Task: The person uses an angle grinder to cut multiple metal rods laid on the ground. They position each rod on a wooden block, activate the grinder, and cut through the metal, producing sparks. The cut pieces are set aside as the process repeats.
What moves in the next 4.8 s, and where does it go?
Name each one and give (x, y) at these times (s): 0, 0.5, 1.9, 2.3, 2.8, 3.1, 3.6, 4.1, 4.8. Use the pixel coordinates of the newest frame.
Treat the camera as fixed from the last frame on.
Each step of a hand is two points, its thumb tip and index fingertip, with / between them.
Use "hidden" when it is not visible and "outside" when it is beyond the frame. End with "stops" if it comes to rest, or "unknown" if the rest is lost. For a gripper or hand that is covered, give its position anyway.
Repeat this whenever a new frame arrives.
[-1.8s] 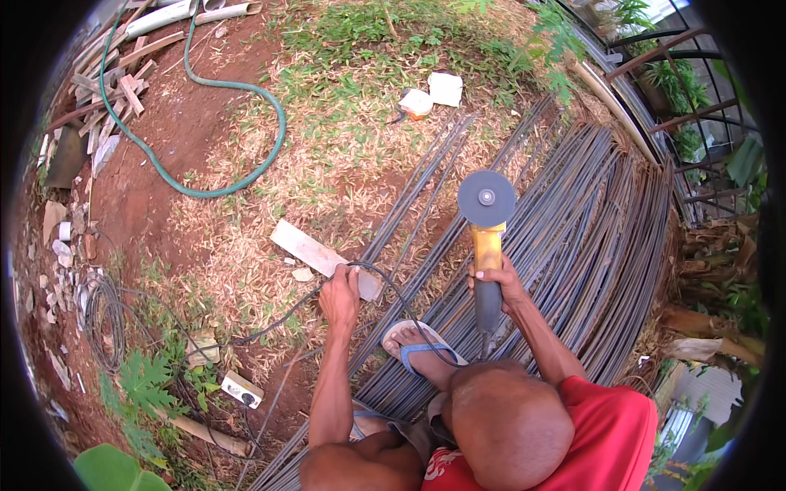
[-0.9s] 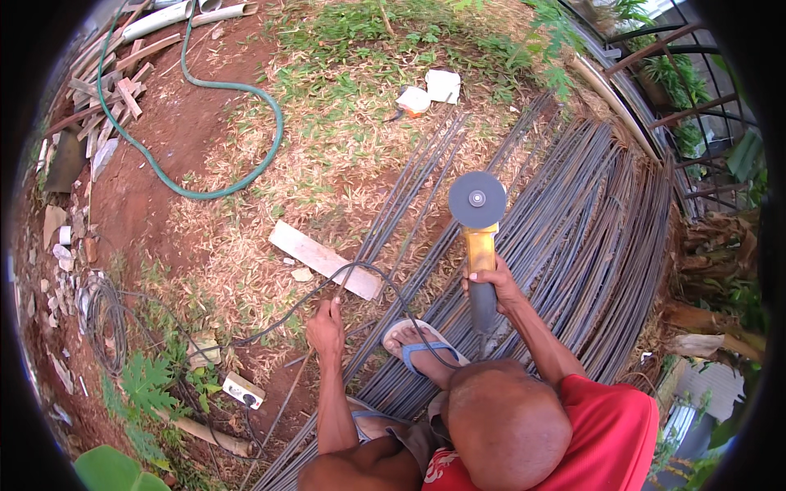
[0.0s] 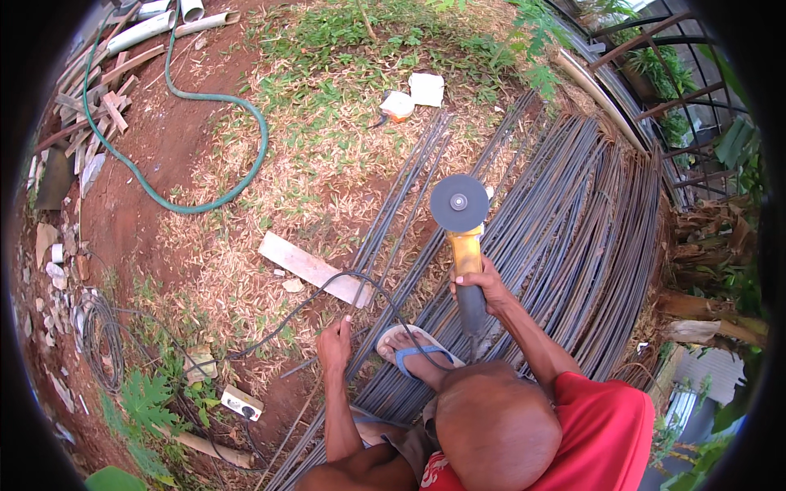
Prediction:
yellow angle grinder: (465, 252) (461, 253) (455, 266) (464, 256) (448, 262) (435, 272) (418, 269) (407, 273) (408, 271)
long thin metal rod: (336, 341) (337, 339) (320, 381) (320, 381) (320, 381) (330, 347) (333, 341) (336, 332) (337, 332)
left hand: (346, 317)/(344, 331) (344, 319)/(341, 330) (344, 320)/(339, 326) (315, 337)/(307, 327) (306, 395)/(300, 396) (336, 318)/(332, 316) (346, 316)/(345, 316) (346, 316)/(344, 305) (347, 316)/(346, 307)
right hand: (458, 278)/(456, 260) (454, 279)/(453, 257) (451, 291)/(445, 262) (459, 286)/(456, 262) (445, 287)/(442, 259) (435, 298)/(427, 256) (426, 299)/(421, 260) stops

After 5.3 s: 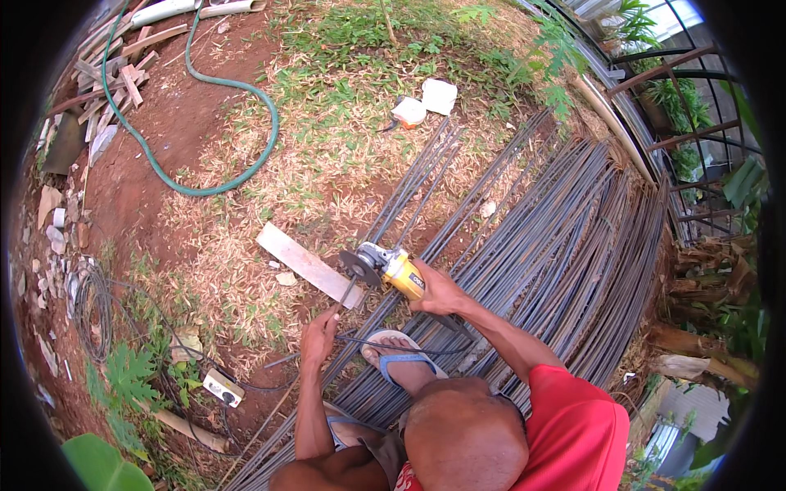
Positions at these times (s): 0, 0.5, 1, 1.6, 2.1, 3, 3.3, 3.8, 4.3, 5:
right hand: (412, 306)/(411, 268) (416, 305)/(417, 269) (418, 304)/(419, 267) (420, 298)/(418, 263) stops

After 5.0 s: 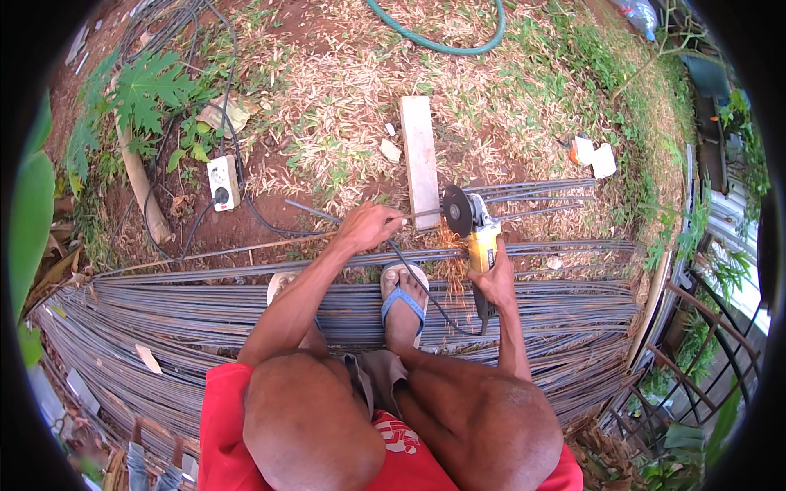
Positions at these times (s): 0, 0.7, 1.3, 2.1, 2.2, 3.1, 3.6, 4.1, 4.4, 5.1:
yellow angle grinder: (483, 248) (487, 248) (488, 250) (488, 251) (490, 251) (490, 243) (490, 238) (494, 239) (497, 224) (495, 228)
right hand: (472, 270)/(486, 245) (475, 271)/(492, 236) (475, 272)/(492, 237) (476, 274)/(490, 244) (477, 273)/(492, 243) (476, 264)/(489, 238) (484, 265)/(500, 231) (462, 238)/(481, 203) (460, 228)/(479, 193) (458, 227)/(475, 191)

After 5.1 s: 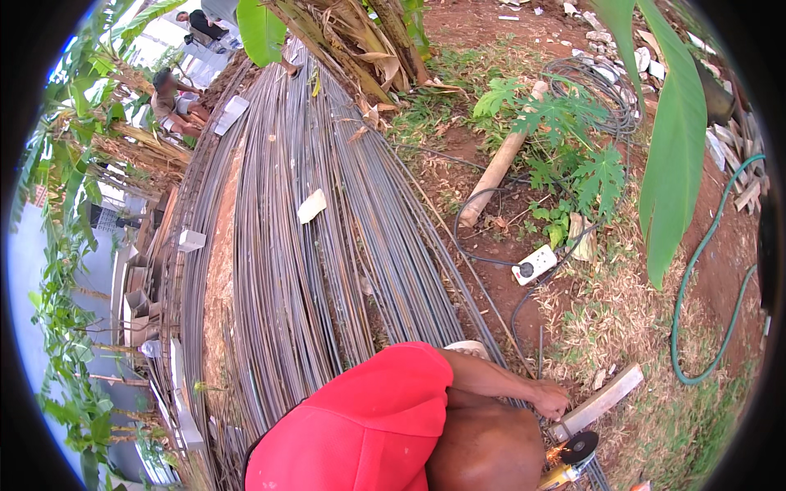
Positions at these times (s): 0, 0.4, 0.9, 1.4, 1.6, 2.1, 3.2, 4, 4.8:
yellow angle grinder: (560, 475) (558, 476) (545, 483) (541, 481) (546, 480) (541, 483) (544, 481) (548, 479) (551, 478)
right hand: (551, 450)/(581, 445) (549, 450)/(579, 446) (523, 482)/(551, 480) (521, 482)/(547, 479) (525, 481)/(552, 478) (521, 483)/(544, 481) (524, 481)/(547, 479) (528, 479)/(553, 477) (529, 479)/(554, 478)

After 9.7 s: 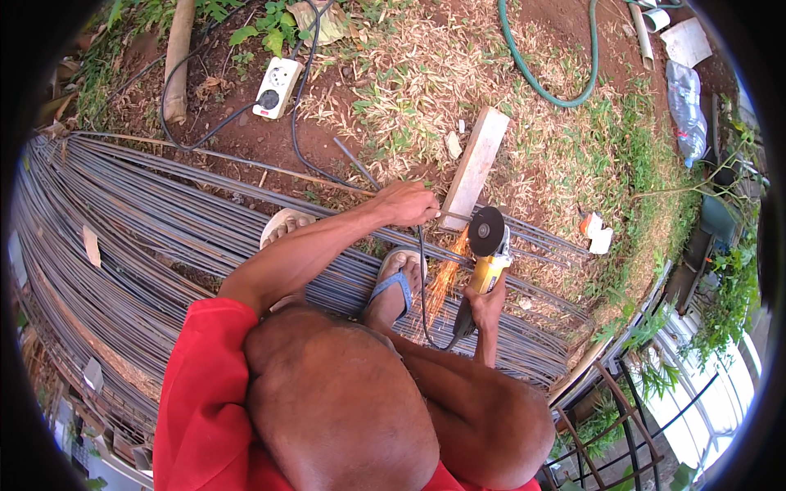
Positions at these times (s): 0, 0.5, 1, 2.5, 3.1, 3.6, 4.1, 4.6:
yellow angle grinder: (486, 273) (491, 265) (489, 264) (491, 259) (495, 250) (497, 242) (493, 251) (486, 269)
right hand: (468, 286)/(486, 267) (470, 281)/(490, 263) (470, 279)/(490, 262) (471, 246)/(499, 222) (465, 234)/(494, 209) (462, 230)/(492, 205) (466, 252)/(497, 229) (468, 284)/(489, 264)

